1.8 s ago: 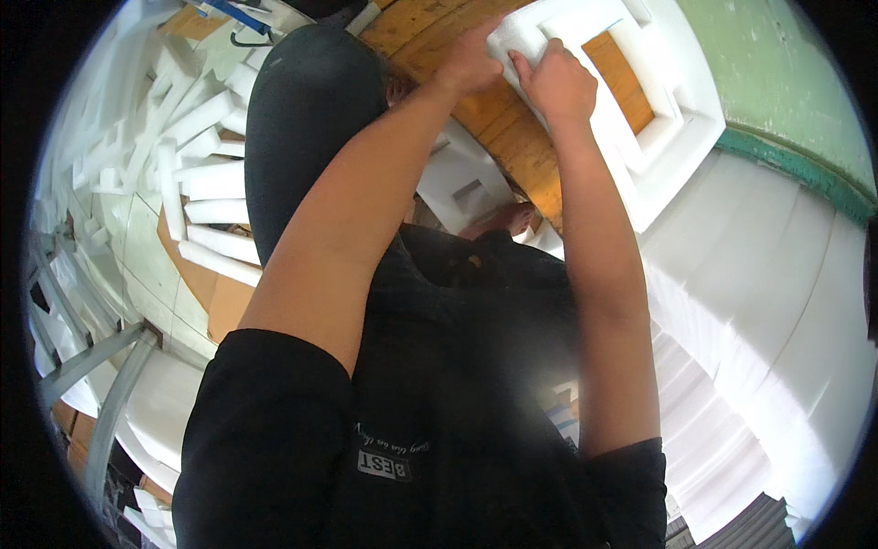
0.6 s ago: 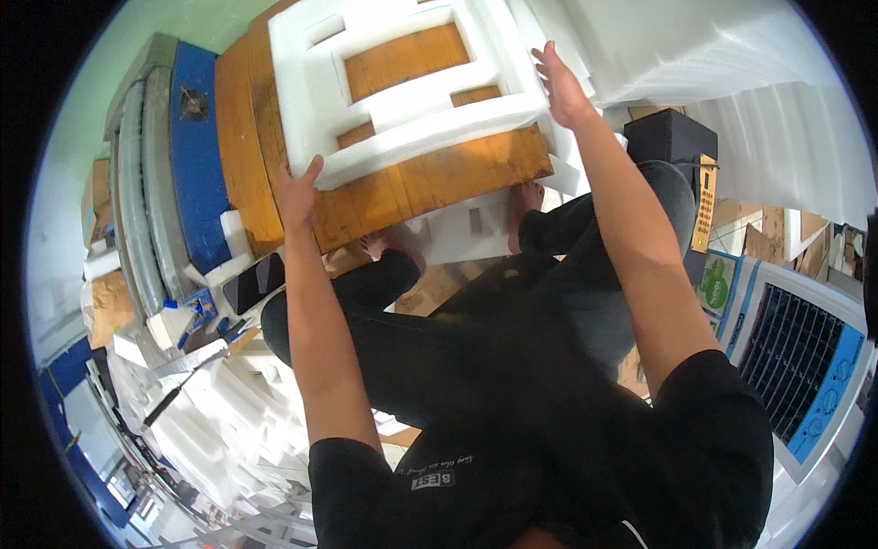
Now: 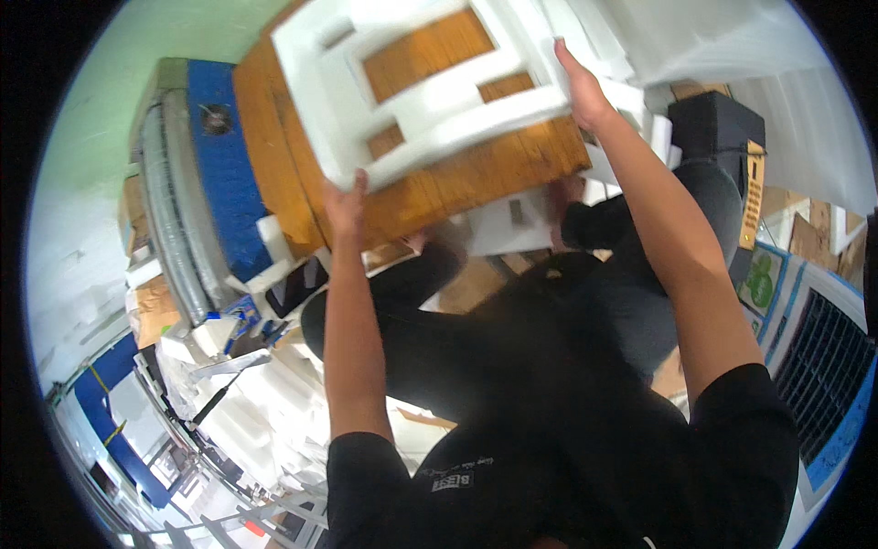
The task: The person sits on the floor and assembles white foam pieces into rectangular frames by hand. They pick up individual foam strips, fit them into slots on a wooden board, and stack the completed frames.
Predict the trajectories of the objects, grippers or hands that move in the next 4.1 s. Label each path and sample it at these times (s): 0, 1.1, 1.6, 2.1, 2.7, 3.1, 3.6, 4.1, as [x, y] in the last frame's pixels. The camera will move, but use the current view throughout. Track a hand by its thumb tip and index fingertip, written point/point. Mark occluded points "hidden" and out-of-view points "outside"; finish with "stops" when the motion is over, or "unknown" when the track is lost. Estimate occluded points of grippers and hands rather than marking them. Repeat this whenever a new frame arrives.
left hand: [362, 168]/[341, 164] [391, 154]/[361, 147] [393, 145]/[361, 146] [396, 140]/[370, 147] [381, 151]/[359, 147] [376, 154]/[348, 150] [382, 163]/[351, 161] [387, 147]/[350, 140]
right hand: [557, 42]/[547, 48] [544, 92]/[562, 62] [530, 96]/[558, 36] [397, 166]/[397, 140] [460, 79]/[491, 26] [556, 63]/[576, 63] [543, 110]/[565, 73] [473, 99]/[471, 49]

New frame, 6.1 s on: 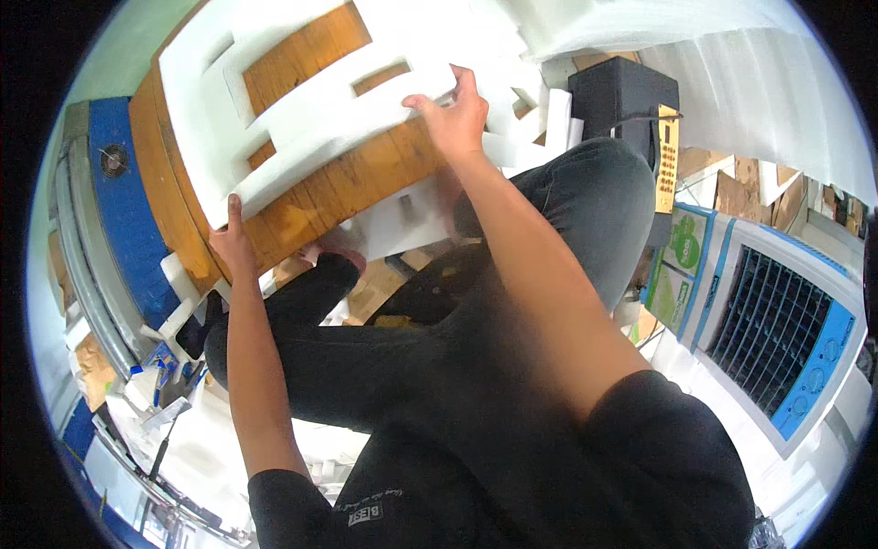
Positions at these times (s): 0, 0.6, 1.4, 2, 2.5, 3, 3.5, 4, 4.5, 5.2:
white foam frame assembly: [313, 75] [312, 68] [294, 66] [276, 63] [186, 91] [170, 130] [185, 134] [176, 136] stops
left hand: [234, 197]/[232, 202] [234, 187]/[225, 190] [239, 181]/[224, 184] [219, 182]/[204, 180] [127, 288]/[74, 248] [122, 261]/[80, 246] [90, 297]/[82, 262] [94, 281]/[89, 257] [95, 261]/[94, 252] [94, 267]/[89, 258]
right hand: [399, 100]/[446, 68] [403, 93]/[445, 64] [402, 74]/[448, 50] [392, 85]/[437, 51] [289, 297]/[295, 279] unknown

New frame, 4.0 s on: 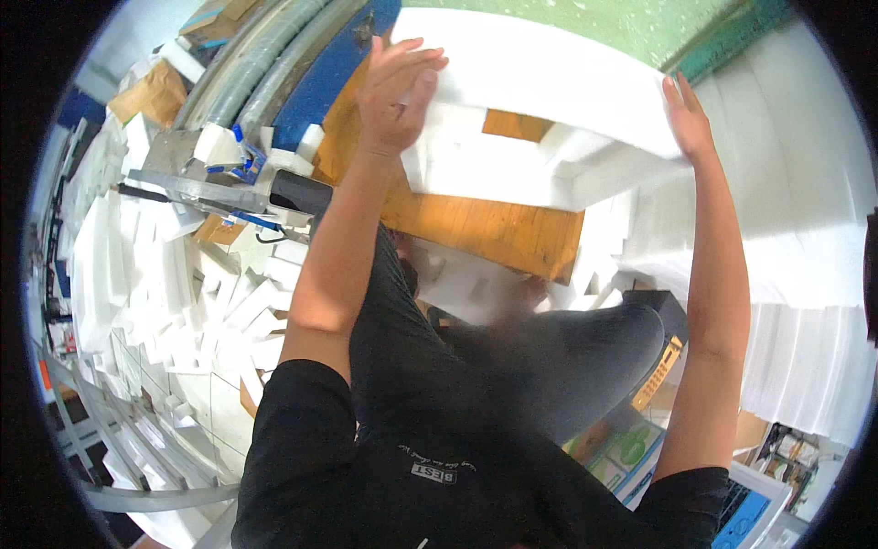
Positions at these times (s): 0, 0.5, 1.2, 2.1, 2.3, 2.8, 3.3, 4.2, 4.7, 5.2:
white foam frame assembly: [528, 117] [525, 111] [533, 113] [536, 125] [531, 127] [520, 120] [542, 111] outside hidden hidden
left hand: [428, 69]/[443, 61] [439, 68]/[451, 67] [429, 66]/[435, 59] [512, 48]/[464, 31] [483, 44]/[438, 46] [462, 51]/[434, 58] [459, 136]/[461, 57] unknown
right hand: [663, 79]/[680, 75] [662, 82]/[681, 79] [655, 75]/[672, 75] [539, 251]/[521, 247] [560, 249]/[537, 236] [588, 249]/[562, 232] [596, 254]/[571, 229] [746, 301]/[758, 250] [805, 381]/[857, 366] unknown

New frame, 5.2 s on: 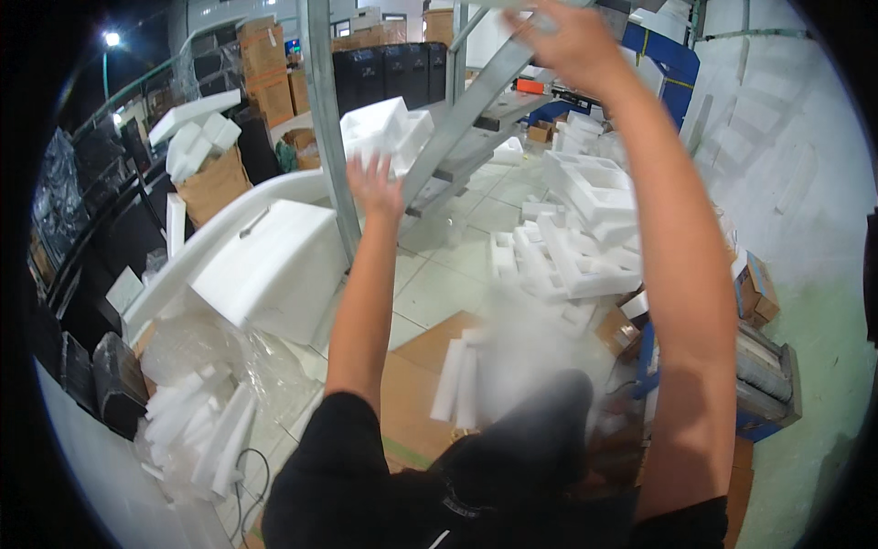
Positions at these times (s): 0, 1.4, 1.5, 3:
left hand: [353, 161]/[362, 153] [576, 399]/[573, 395] [576, 398]/[574, 394] [555, 235]/[544, 237]
right hand: [525, 30]/[528, 0] [653, 537]/[661, 538] [652, 540]/[660, 540] [659, 518]/[672, 514]

